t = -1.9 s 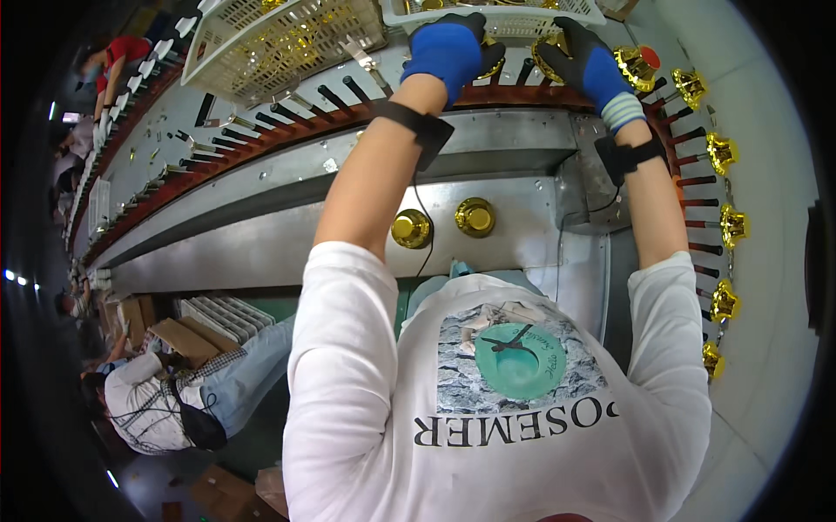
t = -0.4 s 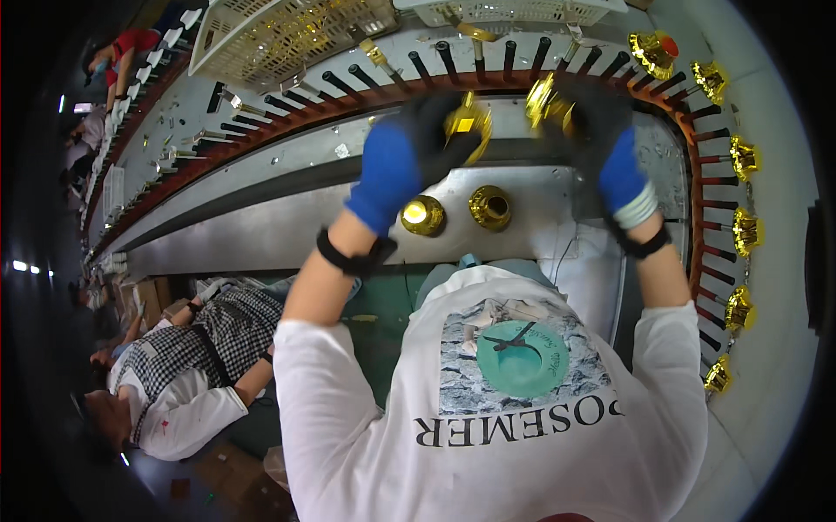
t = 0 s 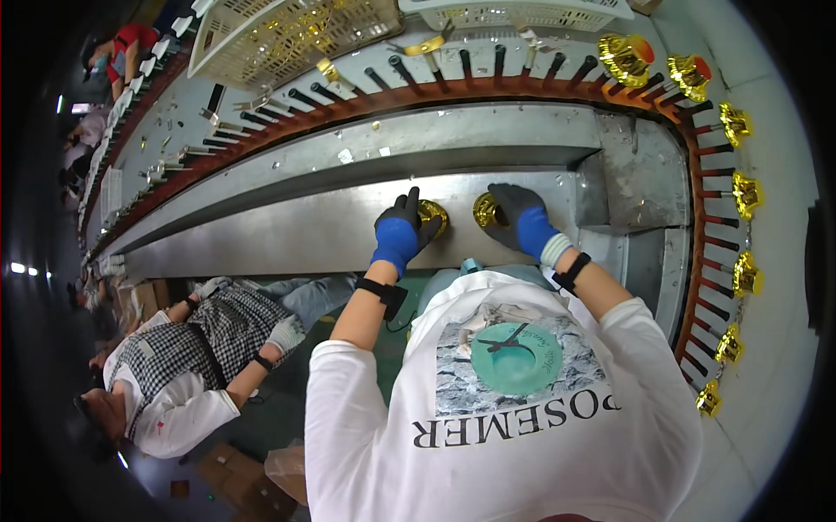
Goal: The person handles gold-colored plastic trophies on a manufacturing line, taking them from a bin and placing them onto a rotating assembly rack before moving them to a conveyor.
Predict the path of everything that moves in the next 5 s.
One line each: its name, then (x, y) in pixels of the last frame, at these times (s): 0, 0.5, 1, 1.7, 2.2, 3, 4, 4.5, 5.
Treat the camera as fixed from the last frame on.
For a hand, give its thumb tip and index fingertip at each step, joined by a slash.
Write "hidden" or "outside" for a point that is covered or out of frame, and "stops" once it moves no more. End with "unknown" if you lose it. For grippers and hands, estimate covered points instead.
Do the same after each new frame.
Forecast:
gold plastic trophy cup: (430, 218) (437, 237) hidden hidden hidden hidden hidden hidden hidden
gold plastic trophy cup: (624, 60) (580, 55) (423, 200) (346, 261) (346, 261) hidden hidden hidden hidden
gold plastic trophy cup: (688, 76) (630, 53) (510, 196) (421, 250) (421, 250) hidden hidden hidden hidden
gold plastic trophy cup: (734, 124) (734, 124) (734, 124) (734, 124) (483, 99) (393, 253) hidden hidden hidden
gold plastic trophy cup: (746, 194) (746, 194) (746, 194) (642, 75) (533, 79) (461, 238) hidden hidden hidden
gold plastic trophy cup: (746, 274) (746, 274) (746, 274) (746, 274) (746, 274) (746, 274) (406, 228) (287, 230) (287, 230)
gold plastic trophy cup: (729, 345) (729, 345) (729, 345) (729, 345) (729, 345) (729, 345) (478, 229) (484, 231) (486, 230)
left hand: (433, 214)/(413, 185) (586, 48)/(569, 10) (429, 196)/(419, 175) (552, 88)/(552, 26) (503, 99)/(493, 60) (465, 180)/(455, 127) (401, 235)/(388, 209) (376, 274)/(364, 259) (400, 334)/(401, 328)
right hand: (490, 217)/(491, 185) (613, 30)/(625, 8) (508, 198)/(511, 162) (632, 33)/(650, 22) (568, 62)/(560, 32) (625, 71)/(650, 45) (486, 245)/(476, 222) (510, 262)/(522, 215) (485, 246)/(491, 201)

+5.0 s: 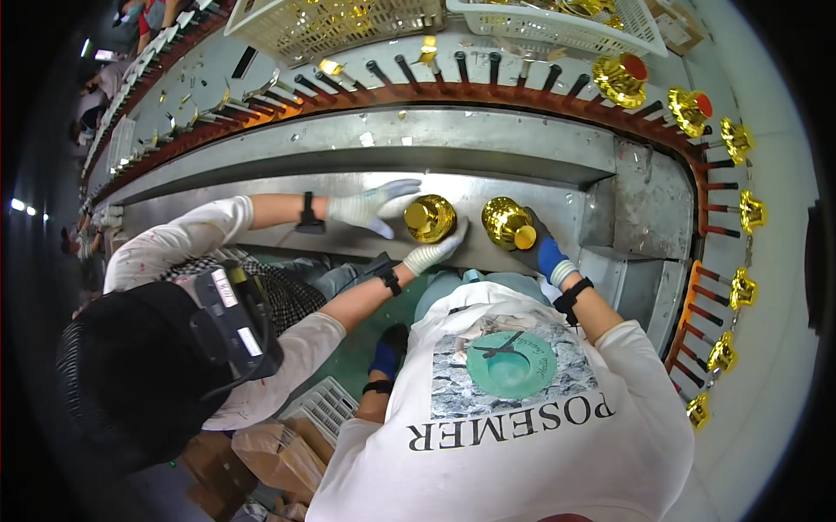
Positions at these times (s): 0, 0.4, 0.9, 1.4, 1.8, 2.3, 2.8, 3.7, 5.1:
gold plastic trophy cup: (512, 227) (479, 210) (459, 207) (384, 209) hidden hidden hidden hidden hidden
gold plastic trophy cup: (620, 80) (620, 80) (620, 80) (620, 80) (336, 67) (374, 121) (450, 201) hidden hidden
gold plastic trophy cup: (688, 111) (688, 111) (688, 111) (688, 111) (472, 52) (476, 154) (513, 205) hidden hidden
gold plastic trophy cup: (735, 141) (735, 141) (735, 141) (735, 141) (735, 141) (735, 141) (735, 141) (451, 201) hidden
gold plastic trophy cup: (750, 211) (750, 211) (750, 211) (750, 211) (750, 211) (750, 211) (750, 211) (519, 203) hidden
gold plastic trophy cup: (742, 288) (742, 288) (742, 288) (742, 288) (742, 288) (742, 288) (742, 288) (742, 288) (460, 207)
left hand: (405, 320)/(405, 315) (338, 210)/(348, 195) (467, 213)/(480, 204) (416, 248)/(416, 227) (382, 42)/(332, 4) (390, 112)/(368, 86) (460, 195)/(440, 170) (453, 201)/(439, 180) (482, 192)/(467, 150)
right hand: (506, 244)/(516, 203) (476, 227)/(488, 180) (480, 201)/(485, 169) (536, 131)/(531, 95) (462, 42)/(469, 10) (471, 158)/(466, 123) (506, 200)/(505, 178) (512, 210)/(514, 191) (538, 189)/(547, 153)

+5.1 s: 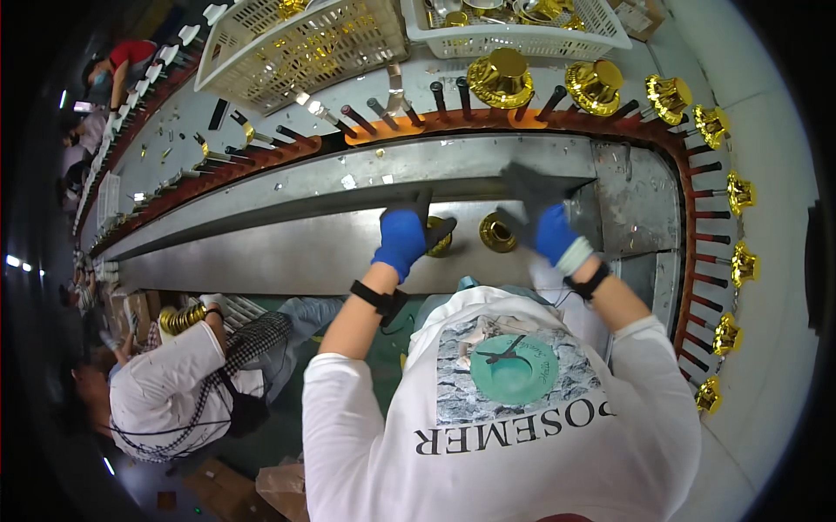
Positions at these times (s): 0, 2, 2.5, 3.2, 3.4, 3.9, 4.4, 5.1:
gold plastic trophy cup: (667, 98) (415, 221) (439, 237) hidden hidden hidden hidden hidden
gold plastic trophy cup: (711, 125) (509, 217) (502, 225) hidden hidden hidden hidden hidden
gold plastic trophy cup: (739, 193) (739, 193) (739, 193) (410, 225) (424, 232) (425, 235) (425, 235) hidden
gold plastic trophy cup: (743, 265) (743, 265) (743, 265) (501, 225) (490, 226) (496, 230) (496, 230) hidden
gold plastic trophy cup: (726, 334) (726, 334) (726, 334) (726, 334) (726, 334) (726, 334) (454, 168) (439, 241)
gold plastic trophy cup: (708, 394) (708, 394) (708, 394) (708, 394) (708, 394) (708, 394) (555, 176) (495, 229)
left hand: (450, 220)/(429, 180) (432, 210)/(416, 188) (493, 178)/(477, 126) (423, 211)/(412, 191) (425, 231)/(411, 203) (568, 107)/(552, 45) (459, 170)/(444, 137) (544, 156)/(538, 100)
right hand: (503, 208)/(506, 171) (508, 207)/(512, 179) (585, 117)/(609, 87) (501, 221)/(500, 189) (482, 227)/(481, 198) (627, 63)/(646, 43) (551, 178)/(554, 142) (634, 76)/(661, 54)

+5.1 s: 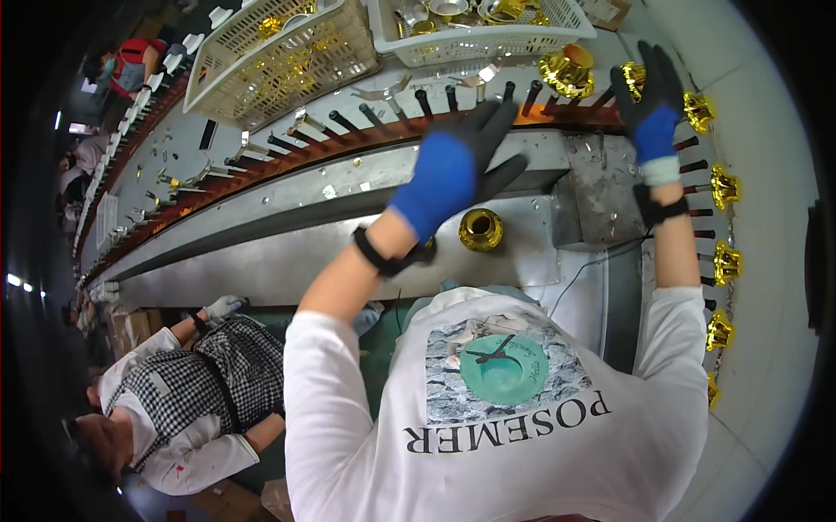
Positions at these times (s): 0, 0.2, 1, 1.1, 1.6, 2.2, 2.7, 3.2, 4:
gold plastic trophy cup: (566, 72) (558, 66) (403, 242) (397, 244) (402, 238) (402, 238) (402, 238) hidden hidden
gold plastic trophy cup: (632, 81) (625, 84) (462, 237) (461, 240) (480, 229) (480, 229) (480, 229) (480, 229) hidden
gold plastic trophy cup: (696, 111) (696, 111) (696, 111) (696, 111) (696, 111) (514, 98) (529, 77) (477, 153) (413, 242)
gold plastic trophy cup: (724, 187) (724, 187) (724, 187) (724, 187) (724, 187) (724, 187) (585, 99) (553, 192) (448, 238)
left hand: (519, 157)/(509, 102) (570, 81)/(546, 32) (398, 240)/(378, 215) (395, 250)/(367, 224) (392, 350)/(392, 352) (402, 278)/(445, 286) (492, 234)/(509, 222) (424, 349)/(427, 350) (403, 364)/(405, 364)
right hand: (608, 69)/(634, 43) (612, 62)/(623, 45) (454, 243)/(444, 210) (454, 245)/(450, 210) (518, 198)/(517, 163) (506, 88)/(499, 70) (539, 84)/(543, 53) (506, 171)/(475, 116) (437, 238)/(427, 206)

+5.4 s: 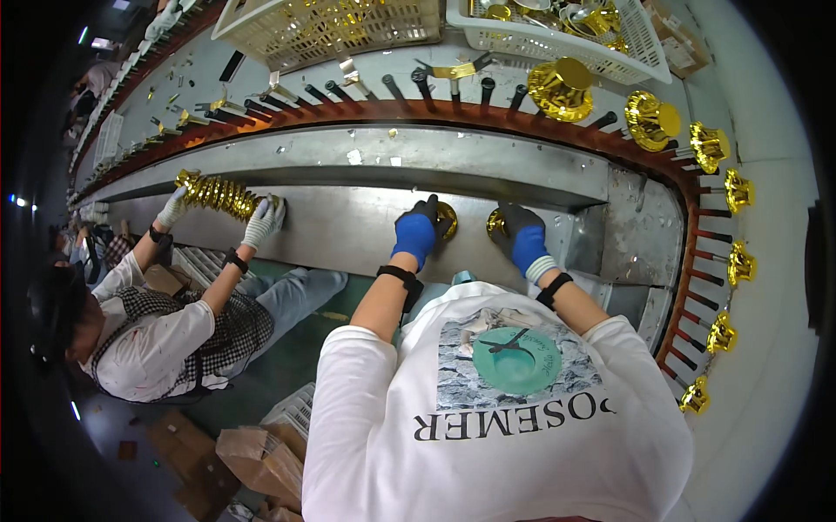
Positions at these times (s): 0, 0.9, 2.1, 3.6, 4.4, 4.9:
gold plastic trophy cup: (560, 89) (436, 196) (454, 222) hidden hidden hidden
gold plastic trophy cup: (650, 120) (512, 217) (518, 218) hidden hidden hidden
gold plastic trophy cup: (708, 146) (708, 146) (447, 190) hidden hidden hidden
gold plastic trophy cup: (738, 191) (738, 191) (548, 174) hidden hidden hidden
gold plastic trophy cup: (741, 264) (741, 264) (741, 264) (445, 215) (449, 223) hidden
gold plastic trophy cup: (721, 333) (721, 333) (721, 333) (507, 215) (516, 223) hidden
gold plastic trophy cup: hidden (728, 308) (728, 308) (728, 308) (590, 98) (437, 214)
gold plastic trophy cup: hidden (707, 374) (707, 374) (707, 374) (659, 115) (503, 215)
left hand: (448, 219)/(434, 193) (444, 196)/(430, 169) (459, 195)/(450, 164) (448, 211)/(432, 181) (593, 113)/(588, 80) (436, 209)/(421, 185)
right hand: (494, 230)/(501, 200) (514, 221)/(519, 191) (555, 187)/(570, 149) (495, 214)/(499, 186) (647, 112)/(653, 93) (497, 210)/(500, 175)

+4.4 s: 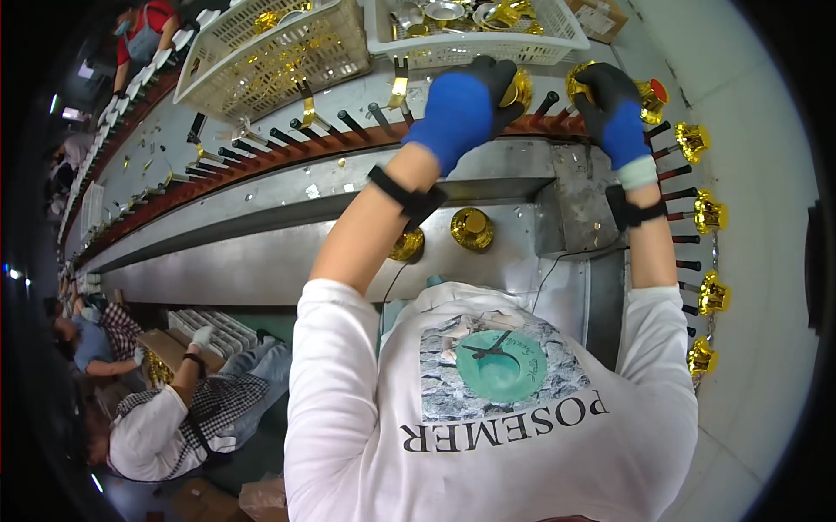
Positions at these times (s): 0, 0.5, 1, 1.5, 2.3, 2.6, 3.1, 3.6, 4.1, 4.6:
gold plastic trophy cup: (513, 89) (400, 237) (439, 231) (439, 231) hidden hidden hidden hidden hidden hidden
gold plastic trophy cup: (585, 85) (462, 223) (495, 219) (495, 219) hidden hidden hidden hidden hidden hidden
gold plastic trophy cup: (649, 100) (649, 100) (649, 100) (510, 122) (469, 222) hidden hidden hidden hidden hidden
gold plastic trophy cup: (691, 141) (691, 141) (691, 141) (591, 116) (491, 236) (491, 236) (491, 236) (491, 236) hidden hidden
gold plastic trophy cup: (709, 211) (709, 211) (709, 211) (709, 211) (709, 211) (663, 203) (556, 193) (438, 193) (411, 251) (406, 231)
gold plastic trophy cup: (712, 294) (712, 294) (712, 294) (712, 294) (712, 294) (712, 294) (614, 117) (510, 271) (471, 262) (482, 227)
left hand: (524, 103)/(512, 71) (400, 232)/(382, 212) (551, 144)/(544, 90) (515, 133)/(499, 89) (511, 171)/(498, 123) (647, 154)/(641, 112) (547, 104)/(532, 93) (440, 213)/(423, 169) (412, 248)/(401, 231) (383, 300)/(373, 299)
right hand: (580, 86)/(581, 66) (458, 221)/(454, 186) (650, 96)/(674, 81) (589, 125)/(596, 93) (623, 135)/(641, 112) (674, 112)/(679, 98) (607, 84)/(615, 66) (513, 238)/(508, 193) (463, 249)/(460, 225) (508, 254)/(520, 225)

